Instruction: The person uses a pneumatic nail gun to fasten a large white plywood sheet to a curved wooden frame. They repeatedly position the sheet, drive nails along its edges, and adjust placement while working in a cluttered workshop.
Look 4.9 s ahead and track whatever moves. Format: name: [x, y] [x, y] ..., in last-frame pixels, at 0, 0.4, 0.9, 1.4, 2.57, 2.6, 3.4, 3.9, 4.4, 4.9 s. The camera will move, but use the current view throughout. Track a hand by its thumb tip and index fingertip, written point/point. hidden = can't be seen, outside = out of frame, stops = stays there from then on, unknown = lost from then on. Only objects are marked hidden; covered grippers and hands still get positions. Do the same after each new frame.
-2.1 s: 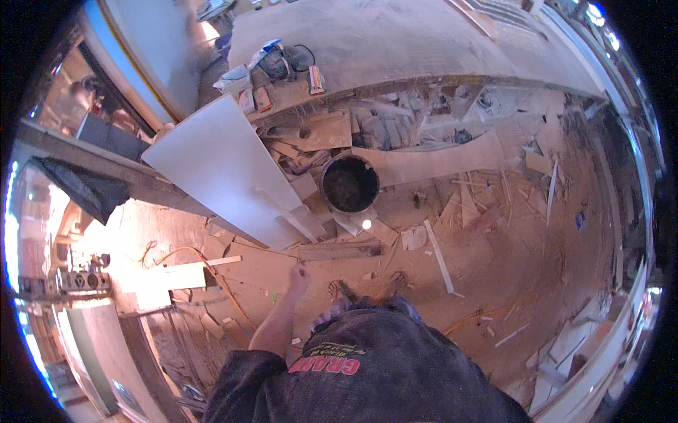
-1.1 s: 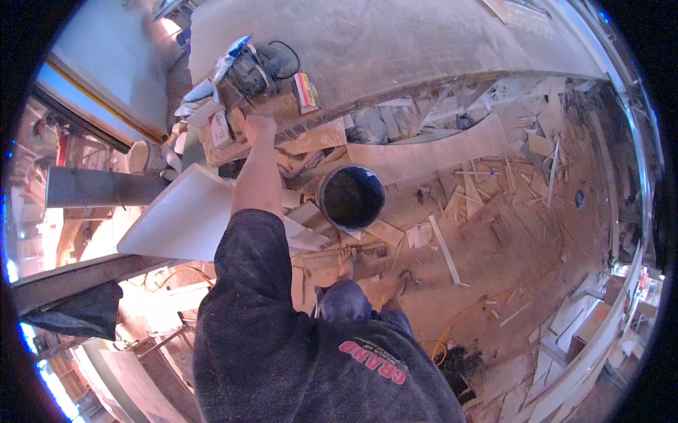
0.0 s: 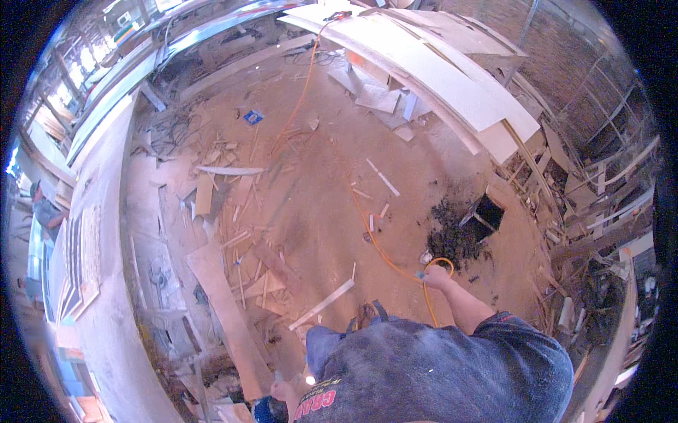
orange pneumatic nail gun: [338, 16] [338, 16] [338, 16] [338, 16] [338, 19] [338, 19] [310, 13] [246, 18] [234, 36] [225, 37]
orange air hose: [366, 227] [366, 227] [366, 227] [366, 227] [326, 56] [327, 55] [327, 37] [272, 16] [273, 29] [269, 31]
silver strip of nails: [421, 275] [393, 253] [398, 209] [376, 41] hidden hidden hidden hidden hidden hidden
silver strip of nails: [279, 376] [260, 270] [260, 145] [279, 99] [345, 19] [344, 19] [318, 13] [252, 12] [242, 11] [227, 34]
left hand: [278, 368]/[277, 368] [256, 274]/[254, 276] [255, 148]/[256, 149] [273, 100]/[273, 101] [287, 57]/[280, 55] [287, 58]/[280, 56] [274, 52]/[273, 55] [243, 29]/[247, 29] [229, 42]/[236, 39] [228, 43]/[228, 41]
right hand: [420, 280]/[427, 279] [391, 256]/[396, 258] [397, 212]/[398, 216] [377, 42]/[379, 45] [342, 18]/[342, 21] [342, 17]/[342, 20] [314, 13]/[314, 14] [249, 12]/[249, 16] [239, 13]/[236, 18] [231, 33]/[229, 32]

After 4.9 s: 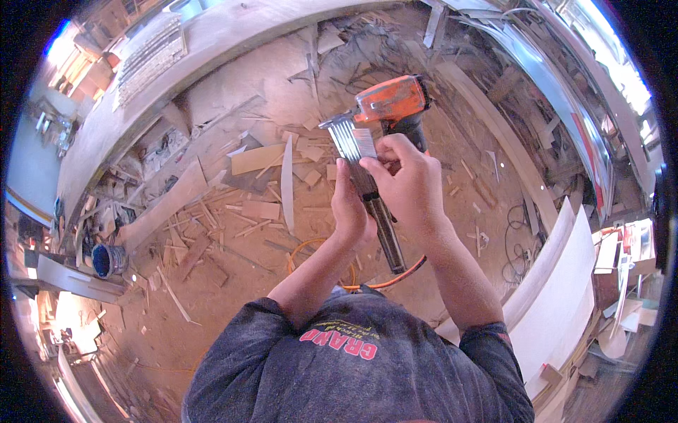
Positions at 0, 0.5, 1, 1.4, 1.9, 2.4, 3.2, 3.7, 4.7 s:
orange pneumatic nail gun: [387, 132] [395, 129] [392, 122] [395, 127] [399, 135] [408, 143] [379, 156] [386, 163] [372, 168]
orange air hose: [397, 280] [386, 286] [377, 285] [384, 284] [408, 289] [406, 294] [406, 250] [383, 298] [391, 293]
silver strip of nails: [366, 145] [350, 135] [348, 129] [347, 131] [362, 139] [371, 145] hidden hidden hidden
left hand: [340, 160]/[368, 150] [342, 159]/[372, 149] [341, 156]/[365, 145] [341, 155]/[370, 148] [355, 158]/[378, 152] [376, 164]/[391, 170] [359, 152]/[369, 165] [363, 160]/[379, 174] [346, 160]/[359, 173]
right hand: [371, 159]/[380, 149] [360, 151]/[365, 141] [356, 146]/[360, 138] [356, 153]/[357, 137] [369, 165]/[363, 151] [379, 172]/[371, 156] [374, 274]/[364, 258] [371, 255]/[361, 230] [358, 249]/[347, 192]

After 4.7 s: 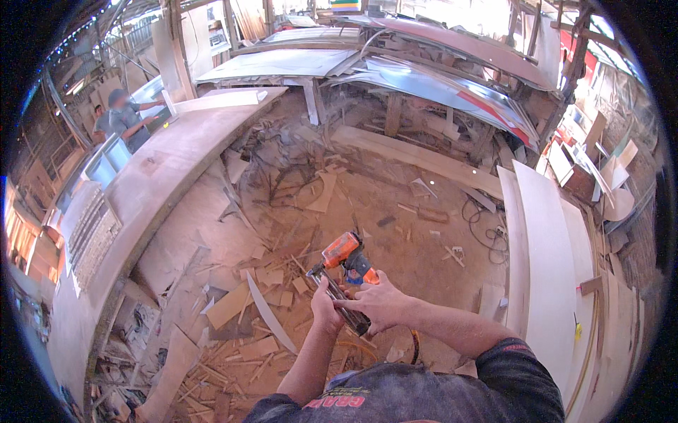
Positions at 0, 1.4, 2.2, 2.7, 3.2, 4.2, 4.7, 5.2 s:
orange pneumatic nail gun: [347, 273] [409, 270] [458, 263] [451, 292] [451, 307] [409, 356] [408, 358] [415, 353]
orange air hose: [416, 347] [428, 339] hidden hidden hidden [426, 357] [427, 406] [435, 363]
left hand: [320, 276]/[336, 280] [377, 266]/[390, 273] [326, 331]/[322, 336] [369, 263]/[363, 267] [404, 206]/[400, 204] [513, 270]/[525, 276] [517, 275]/[524, 284] [514, 277]/[521, 287]
right hand: [374, 338]/[338, 302] [412, 268]/[406, 263] [457, 271]/[461, 258] [448, 296]/[453, 286] [448, 305]/[458, 314] [412, 343]/[401, 351] [423, 343]/[404, 352] [420, 340]/[410, 349]

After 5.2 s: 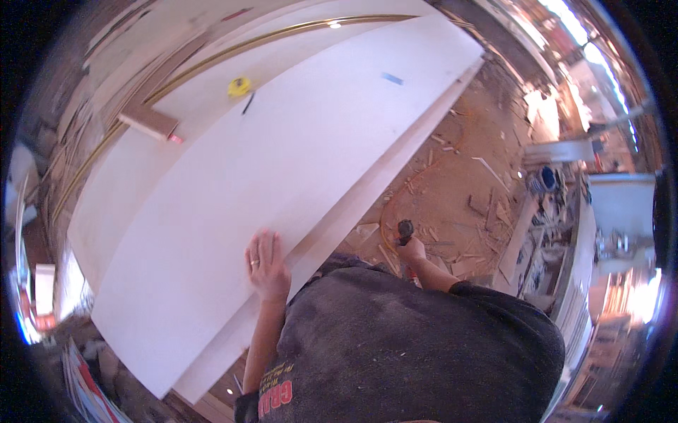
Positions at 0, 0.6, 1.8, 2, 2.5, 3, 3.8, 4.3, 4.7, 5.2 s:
orange pneumatic nail gun: [406, 234] [401, 244] [401, 215] [402, 229] [277, 204] [98, 309] [105, 311] [108, 305] [107, 311] [108, 322]
orange air hose: [386, 211] [398, 196] hidden hidden [371, 293] [168, 359] [170, 354] [172, 348] [163, 350] [145, 357]
large white plywood sheet: [270, 185] [270, 185] [270, 185] [184, 272] [178, 277] [170, 286] [164, 306] [162, 309] [157, 314] [140, 314]
left hand: [276, 257]/[276, 236] [271, 266]/[265, 244] [158, 347]/[149, 351] [136, 361]/[131, 367] [139, 348]/[140, 345] [141, 348]/[144, 341] [148, 337]/[147, 328] [145, 336]/[144, 327] [140, 337]/[140, 328] [155, 363]/[157, 358]
right hand: [398, 245]/[405, 239] [391, 256]/[402, 253] [373, 225]/[382, 216] [366, 233]/[376, 222] [267, 218]/[279, 187] [102, 324]/[105, 307] [103, 320]/[106, 308] [107, 315]/[110, 303] [106, 321]/[109, 309] [108, 331]/[112, 321]

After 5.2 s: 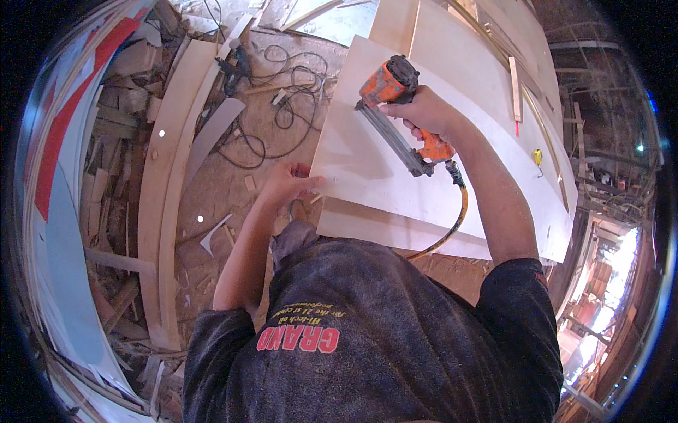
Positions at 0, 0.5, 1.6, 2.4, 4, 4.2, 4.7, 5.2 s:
orange pneumatic nail gun: [398, 111] [397, 112] [401, 121] [447, 103] [506, 142] [508, 149] [490, 135] [488, 133]
orange air hose: [456, 226] [457, 218] [453, 222] [453, 210] [490, 228] [492, 231] [491, 221] [490, 222]
large white plywood sheet: [434, 169] [433, 162] [437, 145] [441, 163] [437, 173] [434, 177] stops
left hand: [323, 181]/[316, 175] [324, 174]/[312, 176] [325, 163]/[310, 166] [348, 154]/[340, 139] [370, 116]/[348, 97] [370, 116]/[349, 101] [376, 117]/[353, 100] [372, 119]/[348, 103]
right hand: [381, 110]/[395, 115] [380, 114]/[395, 119] [385, 122]/[396, 128] [438, 90]/[442, 101] [498, 130]/[499, 140] [505, 138]/[502, 146] [483, 124]/[483, 134] [478, 123]/[482, 135]

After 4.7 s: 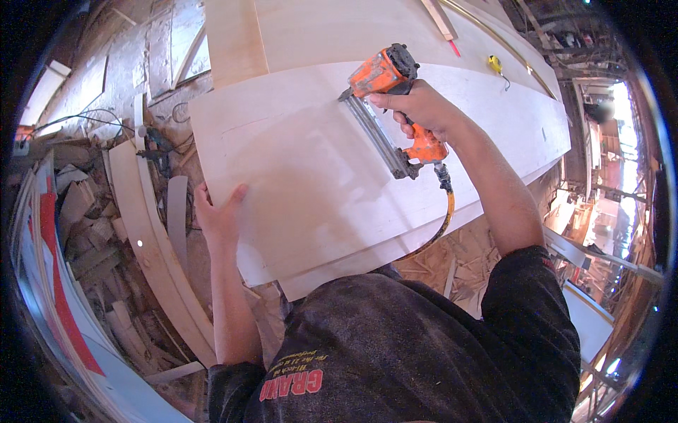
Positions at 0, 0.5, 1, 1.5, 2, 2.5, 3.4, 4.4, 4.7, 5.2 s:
orange pneumatic nail gun: [392, 106] [386, 107] [379, 105] [451, 111] [432, 110] [436, 108] [426, 108] [469, 107] [470, 107] [463, 106]
orange air hose: [442, 229] [440, 235] [437, 236] [466, 231] [464, 228] [466, 227] [471, 227] [499, 210] stops
left hand: [244, 185]/[216, 180] [242, 190]/[214, 185] [247, 187]/[218, 182] [244, 189]/[196, 172] [362, 185]/[341, 147] [361, 182]/[341, 144] [343, 189]/[322, 152] unknown
right hand: [371, 101]/[384, 109] [363, 106]/[381, 114] [354, 106]/[372, 108] [435, 95]/[443, 108] [415, 101]/[425, 109] [418, 101]/[430, 108] [410, 108]/[417, 109] [458, 101]/[464, 106] [457, 102]/[462, 106] [450, 103]/[452, 104]

